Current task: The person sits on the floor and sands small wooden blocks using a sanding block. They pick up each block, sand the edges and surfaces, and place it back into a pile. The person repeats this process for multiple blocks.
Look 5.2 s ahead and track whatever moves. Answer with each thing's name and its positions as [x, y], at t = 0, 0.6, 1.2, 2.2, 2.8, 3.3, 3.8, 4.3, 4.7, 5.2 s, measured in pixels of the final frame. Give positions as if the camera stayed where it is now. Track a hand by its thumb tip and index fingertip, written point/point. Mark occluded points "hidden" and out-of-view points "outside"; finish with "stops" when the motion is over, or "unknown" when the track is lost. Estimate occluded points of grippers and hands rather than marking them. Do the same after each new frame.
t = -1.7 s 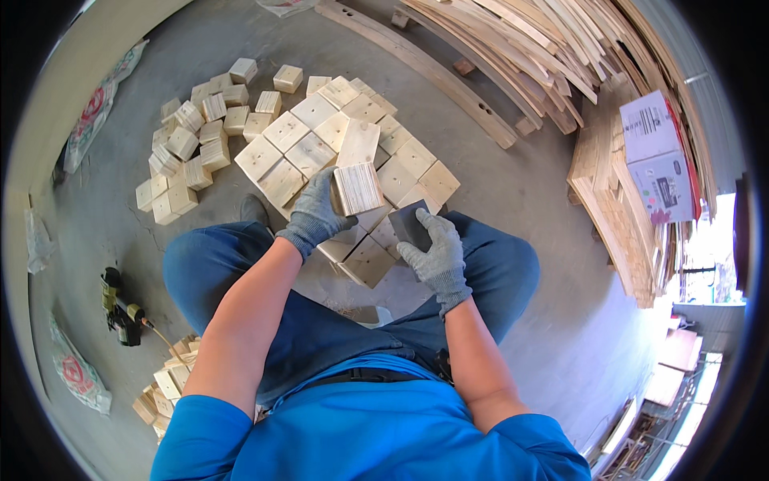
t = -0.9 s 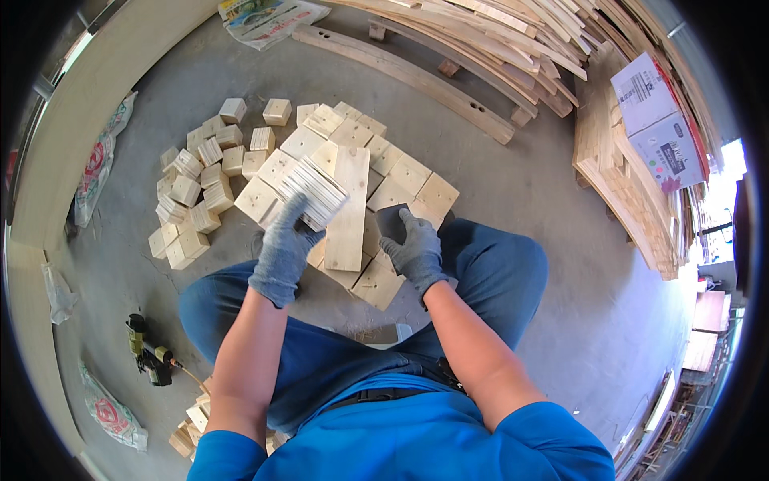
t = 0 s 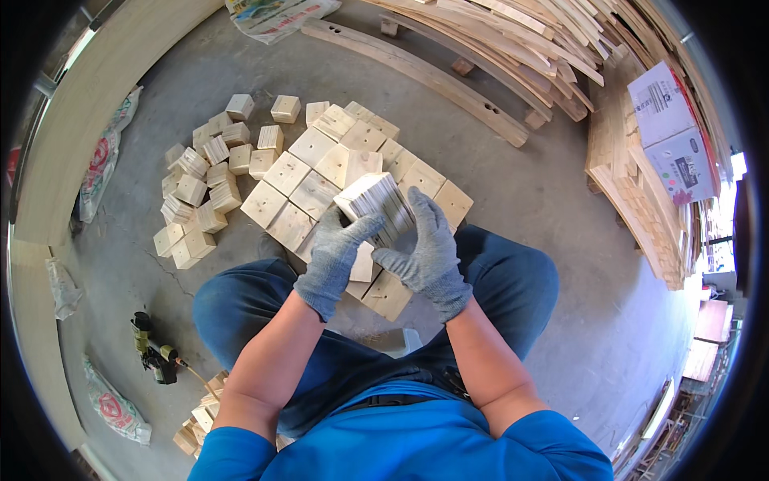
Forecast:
wooden block: [375, 207] [397, 203] [408, 211] [370, 101] [361, 110] [359, 111] [361, 111] [365, 106] [368, 103] [356, 105]
left hand: [379, 219]/[367, 207] [384, 207]/[389, 191] [407, 249]/[380, 190] [394, 228]/[371, 180] [386, 220]/[364, 192] [387, 217]/[364, 186] [392, 224]/[369, 188] [388, 220]/[371, 179] [382, 219]/[366, 176] [392, 227]/[382, 187]
right hand: [377, 253]/[413, 192] [449, 218]/[451, 181] [397, 237]/[423, 199] [380, 91]/[381, 97] [368, 100]/[369, 108] [368, 100]/[369, 107] [369, 87]/[373, 92] [311, 123]/[326, 116] [318, 131]/[333, 126] [379, 124]/[381, 106]

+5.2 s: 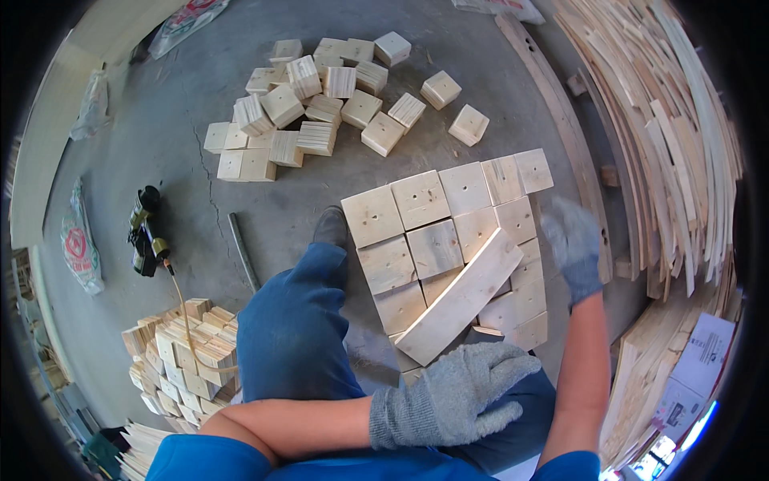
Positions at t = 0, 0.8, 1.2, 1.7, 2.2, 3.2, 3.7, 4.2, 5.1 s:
left hand: [514, 411]/[534, 362] [478, 379]/[483, 370] [463, 390]/[462, 381] [470, 364]/[492, 349] [462, 319]/[469, 307] [282, 179]/[281, 160] [258, 161]/[230, 124] [272, 131]/[254, 83] [261, 130]/[261, 97]
right hand: [545, 222]/[559, 203] [561, 323]/[573, 311] [564, 323]/[577, 309] [565, 320]/[576, 306] [567, 307]/[576, 295] [568, 324]/[579, 312] [565, 341]/[574, 327] stops

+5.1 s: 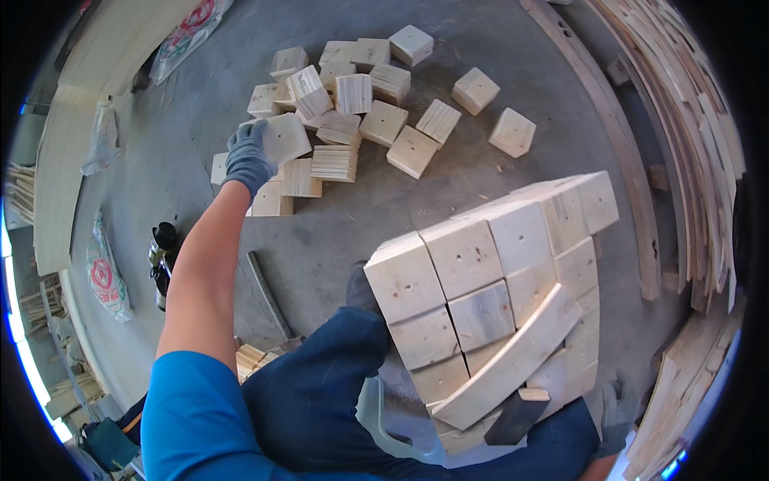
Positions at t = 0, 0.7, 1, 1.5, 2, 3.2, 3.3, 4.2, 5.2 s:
black sanding block: [518, 416] [518, 416] [518, 416] [518, 416] [518, 416] [522, 403] [523, 404] [517, 453] [495, 439]
wooden block: [286, 137] [373, 207] [463, 282] [487, 308] stops
wooden block: [254, 139] [304, 209] [400, 294] [414, 302] [419, 300] [491, 402] [493, 404] [498, 384] [505, 373]
left hand: [271, 159]/[265, 121] [340, 242]/[315, 149] [426, 300]/[409, 220] [428, 325]/[424, 232] [423, 323]/[406, 231] [467, 407]/[509, 364] [464, 409]/[507, 364] [479, 399]/[499, 350] [485, 397]/[502, 339]
right hand: [609, 388]/[618, 373] [611, 392]/[625, 373] [611, 403]/[625, 384] [612, 406]/[624, 388] [604, 399]/[621, 382] [494, 409]/[547, 378] [492, 409]/[547, 378] [491, 443]/[546, 426] [486, 424]/[528, 403]

